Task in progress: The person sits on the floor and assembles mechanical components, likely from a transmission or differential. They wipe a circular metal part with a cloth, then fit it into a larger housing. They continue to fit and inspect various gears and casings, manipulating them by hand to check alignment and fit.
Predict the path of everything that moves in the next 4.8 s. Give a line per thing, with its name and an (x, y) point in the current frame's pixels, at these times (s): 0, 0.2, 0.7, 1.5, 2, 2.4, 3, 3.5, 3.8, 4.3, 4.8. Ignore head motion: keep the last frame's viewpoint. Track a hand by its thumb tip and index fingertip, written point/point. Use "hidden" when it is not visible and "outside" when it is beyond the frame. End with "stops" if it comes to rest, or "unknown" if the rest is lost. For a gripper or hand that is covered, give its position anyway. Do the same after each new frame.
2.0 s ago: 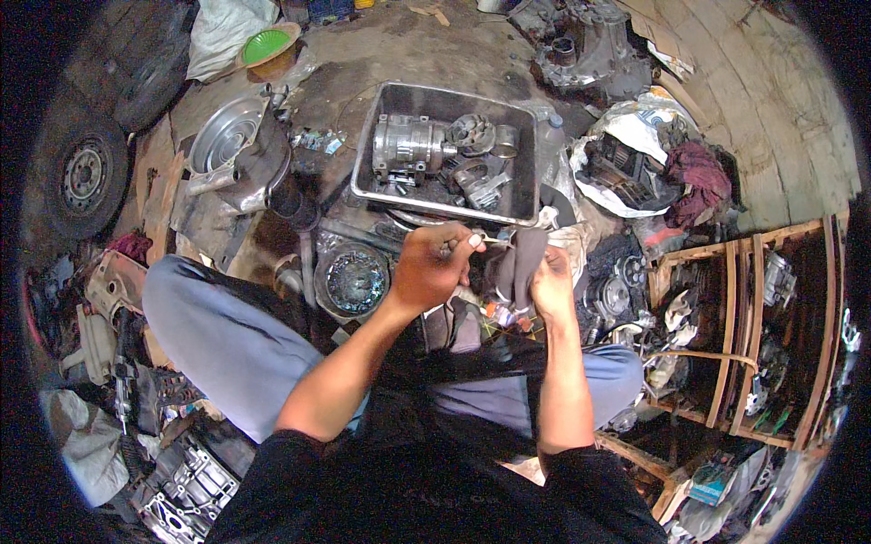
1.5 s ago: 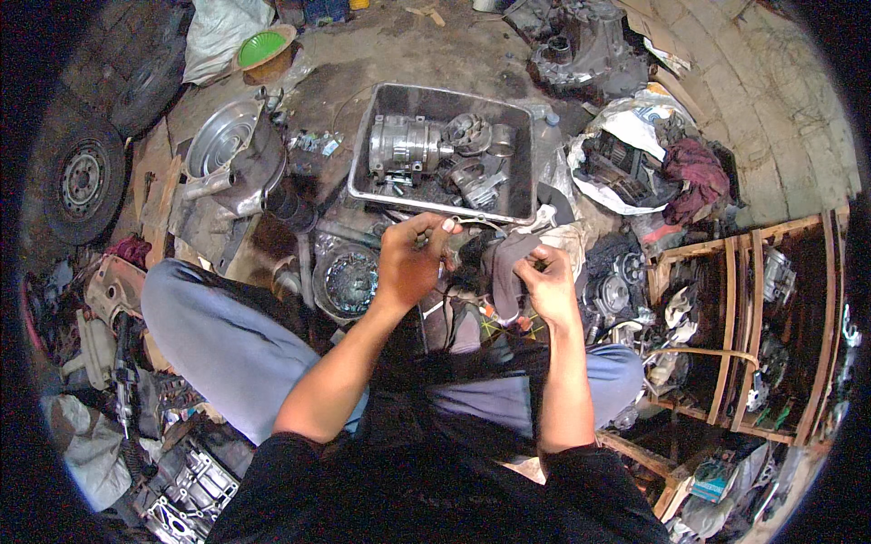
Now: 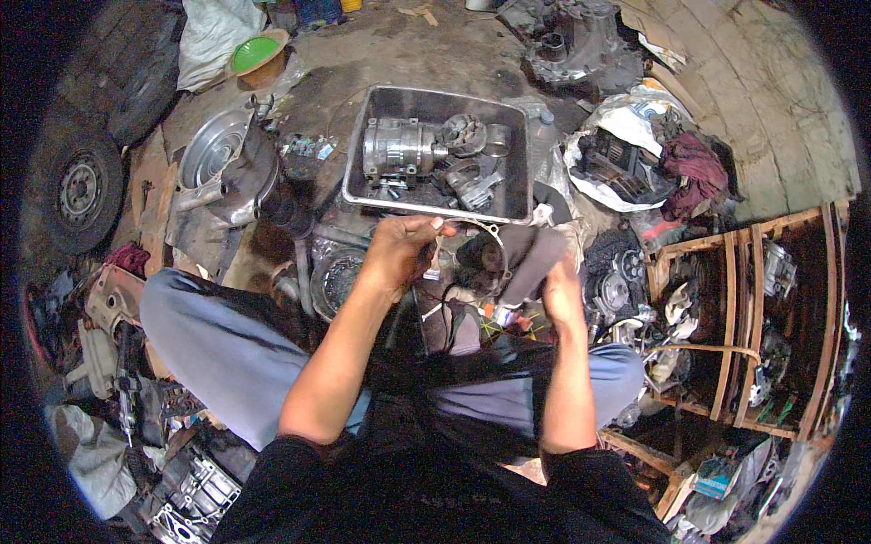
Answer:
thin metal gasket ring: (470, 258) (469, 257) (472, 271) (472, 263) (476, 273) (483, 276) (484, 274) (482, 262) (475, 259) (464, 248) (454, 236)
grey-brown cloth: (532, 262) (506, 270) (545, 252) (539, 248) (539, 254) (552, 251) (538, 253) (571, 250) (528, 274) (556, 248) (596, 252)
stained white cloth: (560, 244) (560, 244) (560, 244) (560, 244) (560, 244) (560, 244) (560, 244) (560, 244) (560, 244) (544, 251) (530, 257)
left hand: (441, 225)/(447, 239) (449, 229)/(453, 233) (461, 233)/(465, 240) (455, 231)/(460, 237) (467, 245)/(471, 247) (469, 246)/(473, 251) (468, 255)/(472, 250) (456, 234)/(455, 233) (454, 229)/(454, 230) (428, 205)/(430, 207) (414, 201)/(420, 202)
right hand: (557, 244)/(546, 237) (507, 262)/(506, 262) (559, 242)/(547, 241) (555, 241)/(545, 235) (549, 242)/(541, 246) (559, 246)/(551, 245) (513, 266)/(514, 261) (573, 245)/(560, 247) (522, 277)/(521, 284) (555, 244)/(544, 247) (606, 255)/(607, 252)

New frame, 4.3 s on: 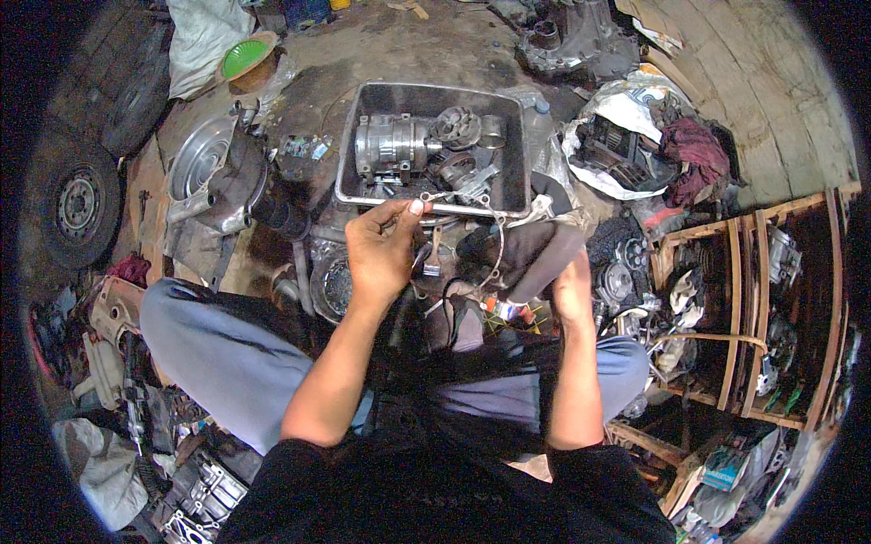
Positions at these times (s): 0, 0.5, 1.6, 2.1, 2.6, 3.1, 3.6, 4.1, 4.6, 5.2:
thin metal gasket ring: (459, 245) (449, 233) (436, 263) (466, 262) (465, 266) (476, 267) (474, 267) (459, 259) (412, 262) (95, 238)
round dimpled metal compressor cover: hidden hidden hidden (546, 250) (546, 250) (546, 250) (546, 250) (535, 230) (558, 260) (649, 132)
grey-brown cloth: (539, 256) (593, 248) (572, 255) (610, 280) (610, 280) hidden hidden hidden hidden hidden
stained white cloth: (543, 242) (529, 250) (594, 257) (626, 266) (626, 266) (617, 253) (608, 252) stops
left hand: (419, 203)/(422, 204) (406, 199)/(412, 199) (412, 231)/(415, 234) (445, 234)/(445, 239) (440, 237)/(440, 242) (456, 242)/(456, 248) (453, 242)/(452, 248) (443, 242)/(446, 247) (399, 257)/(400, 260) (68, 219)/(99, 202)
right hand: (554, 237)/(542, 240) (607, 246)/(608, 242) (573, 270)/(569, 248) (691, 195)/(713, 198) (552, 250)/(552, 225) (555, 222)/(562, 208) (543, 226)/(562, 198) (535, 251)/(554, 246) (558, 259)/(574, 248) (672, 144)/(701, 129)

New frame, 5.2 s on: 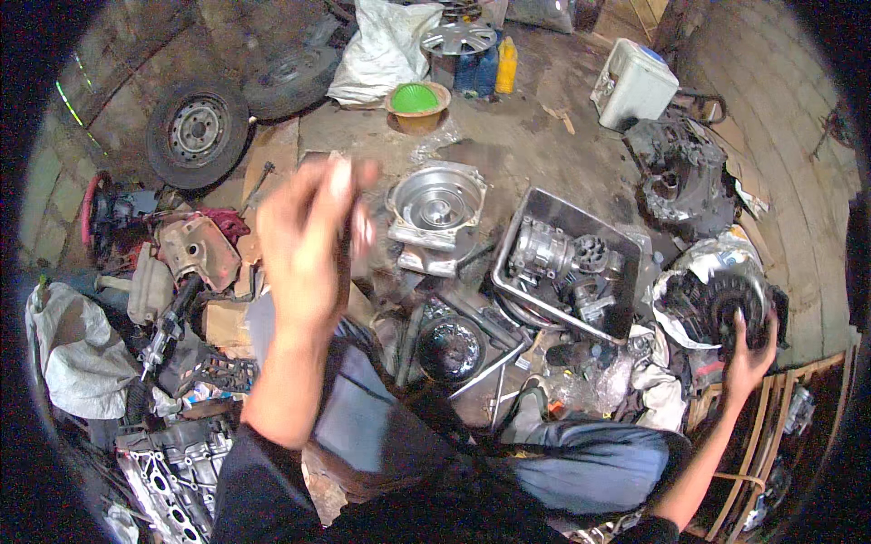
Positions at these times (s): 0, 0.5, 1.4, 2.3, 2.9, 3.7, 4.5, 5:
thin metal gasket ring: (357, 211) (352, 128) (439, 162) (447, 193) (449, 203) (452, 208) stops
round dimpled metal compressor cover: (735, 307) (484, 158) (442, 172) (435, 182) (435, 190) (438, 199) stops
left hand: (339, 170)/(368, 180) (291, 114)/(310, 109) (392, 122)/(411, 128) (407, 146)/(420, 145) (412, 169)/(429, 143) (394, 160)/(419, 144) (409, 177)/(406, 145) (414, 170)/(413, 151)
right hand: (745, 316)/(765, 306) (517, 144)/(507, 149) (472, 153)/(483, 176) (480, 168)/(482, 159) (491, 168)/(486, 157) (495, 161)/(503, 166) (502, 183)/(507, 181) (503, 195)/(493, 162)

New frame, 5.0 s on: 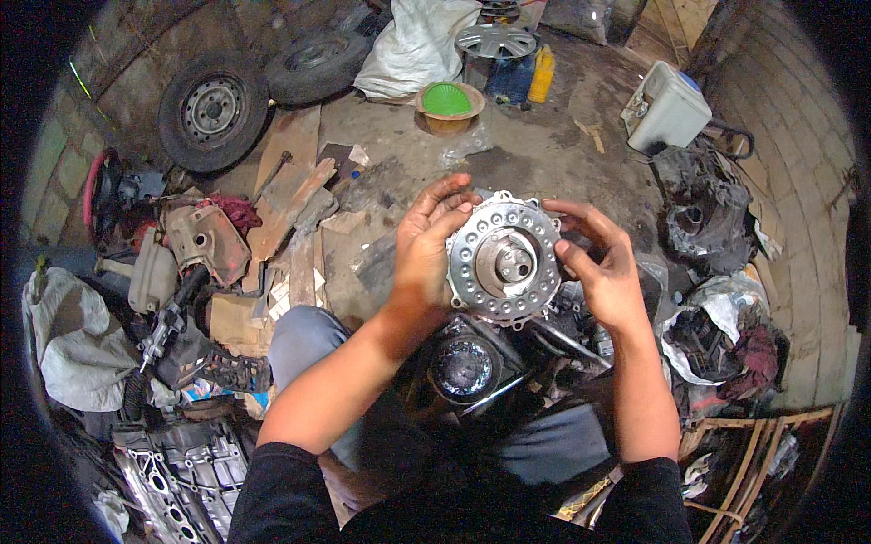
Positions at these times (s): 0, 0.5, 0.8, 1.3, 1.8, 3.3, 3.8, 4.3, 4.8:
thin metal gasket ring: (505, 260) (492, 252) (500, 261) (507, 276) (510, 284) (514, 289) stops
round dimpled metal compressor cover: (506, 261) (495, 249) (500, 254) (508, 269) (514, 280) (513, 288) stops
left hand: (469, 207)/(467, 182) (447, 195)/(469, 199) (457, 211)/(472, 206) (476, 224)/(480, 213) (490, 224)/(494, 225) (461, 197)/(498, 216) (473, 302)/(486, 247) (462, 312)/(491, 247) (456, 307)/(487, 238)
right hand: (561, 248)/(554, 208) (548, 257)/(541, 213) (553, 262)/(547, 218) (559, 274)/(552, 234) (565, 280)/(561, 238) (561, 284)/(562, 255) (565, 281)/(566, 252) (564, 281)/(567, 254) (563, 274)/(564, 247)

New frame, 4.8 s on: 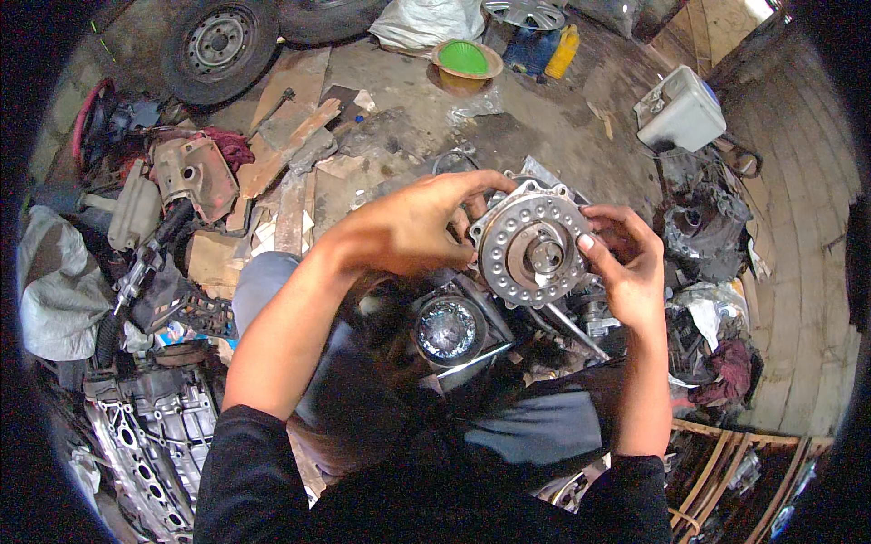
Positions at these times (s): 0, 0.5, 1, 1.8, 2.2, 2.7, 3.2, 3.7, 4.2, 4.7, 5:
thin metal gasket ring: (532, 246) (522, 230) (519, 227) (499, 198) (500, 198) (500, 197) (500, 196) hidden hidden hidden hidden
round dimpled metal compressor cover: (535, 248) (527, 231) (527, 231) (506, 198) (507, 199) (505, 196) (501, 171) stops
left hand: (469, 259)/(510, 192) (464, 253)/(500, 177) (461, 251)/(496, 177) (440, 216)/(458, 160) (441, 216)/(460, 158) (434, 188)/(453, 161) (429, 134)/(442, 90) (605, 325)/(645, 260) (549, 392)/(586, 373) (589, 396)/(618, 374) (589, 385)/(619, 360)
right hand: (582, 242)/(585, 216) (575, 221)/(574, 198) (573, 223)/(571, 193) (559, 186)/(553, 174) (561, 185)/(553, 176) (562, 179)/(553, 173) (598, 185)/(585, 179) (693, 306)/(688, 292) (625, 406)/(629, 405) (593, 381)/(613, 377) (595, 357)/(622, 356)

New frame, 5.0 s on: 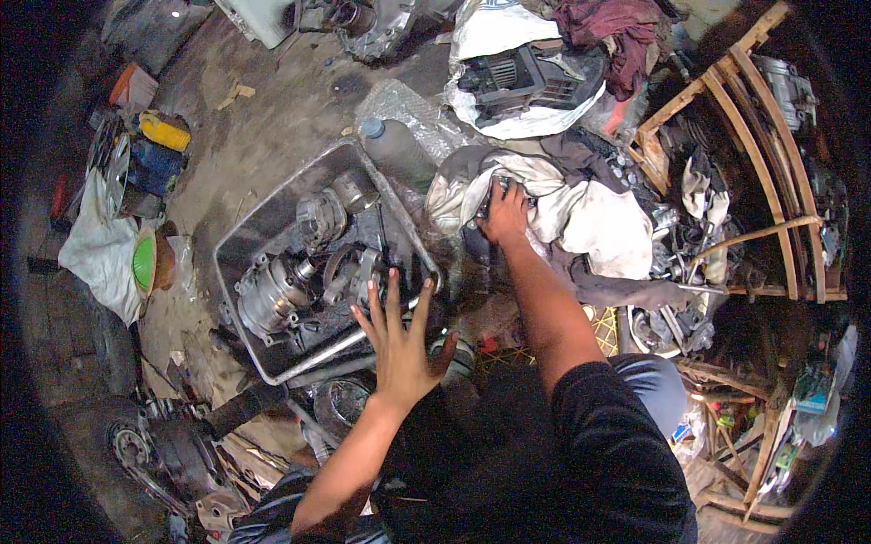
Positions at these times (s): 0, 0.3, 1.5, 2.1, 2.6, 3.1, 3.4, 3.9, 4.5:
stained white cloth: (592, 224) (592, 224) (592, 224) (592, 224) (583, 193) (567, 194) (575, 185) (573, 187) (500, 344)
metal spiral scroll: (495, 197) (498, 196) (451, 430) (430, 418) (398, 418) (370, 449) (360, 444) (341, 453) (358, 463)
left hand: (451, 335)/(429, 281) (444, 340)/(420, 287) (478, 456)/(403, 416) (467, 427)/(378, 369) (429, 405)/(368, 361) (402, 428)/(341, 394) (385, 427)/(337, 392) (328, 445)/(334, 405) (332, 437)/(348, 413)
right hand: (482, 219)/(500, 179) (481, 216)/(503, 176) (498, 318)/(446, 343) (460, 334)/(423, 363) (575, 202)/(585, 191) (588, 224)/(604, 207) (588, 212)/(604, 199) (598, 202)/(596, 207) (526, 367)/(532, 330)

